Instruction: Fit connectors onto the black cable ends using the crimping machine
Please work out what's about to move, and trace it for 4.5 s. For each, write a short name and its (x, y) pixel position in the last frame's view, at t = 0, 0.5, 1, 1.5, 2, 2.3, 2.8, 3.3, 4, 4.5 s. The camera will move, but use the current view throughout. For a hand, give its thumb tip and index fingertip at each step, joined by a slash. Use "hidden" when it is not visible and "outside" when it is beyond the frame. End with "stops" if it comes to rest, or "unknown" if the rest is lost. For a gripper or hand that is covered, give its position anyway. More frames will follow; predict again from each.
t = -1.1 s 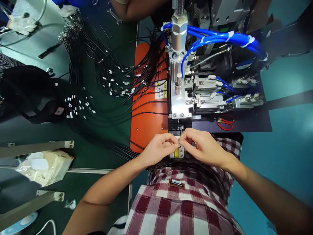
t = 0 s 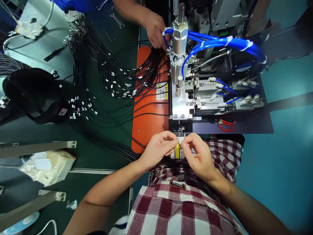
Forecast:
black cable with stripped wire ends: (137, 142) (137, 142) (138, 139) (139, 138) (141, 132) stops
left hand: (180, 141)/(177, 142) (180, 140)/(177, 143) (184, 148)/(180, 145) (182, 137)/(183, 137) (176, 133)/(181, 129) stops
right hand: (183, 144)/(183, 147) (182, 142)/(180, 141) (181, 142)/(183, 148) (187, 134)/(189, 140) (185, 126)/(187, 132) (185, 126)/(186, 131) (185, 127)/(187, 132) stops

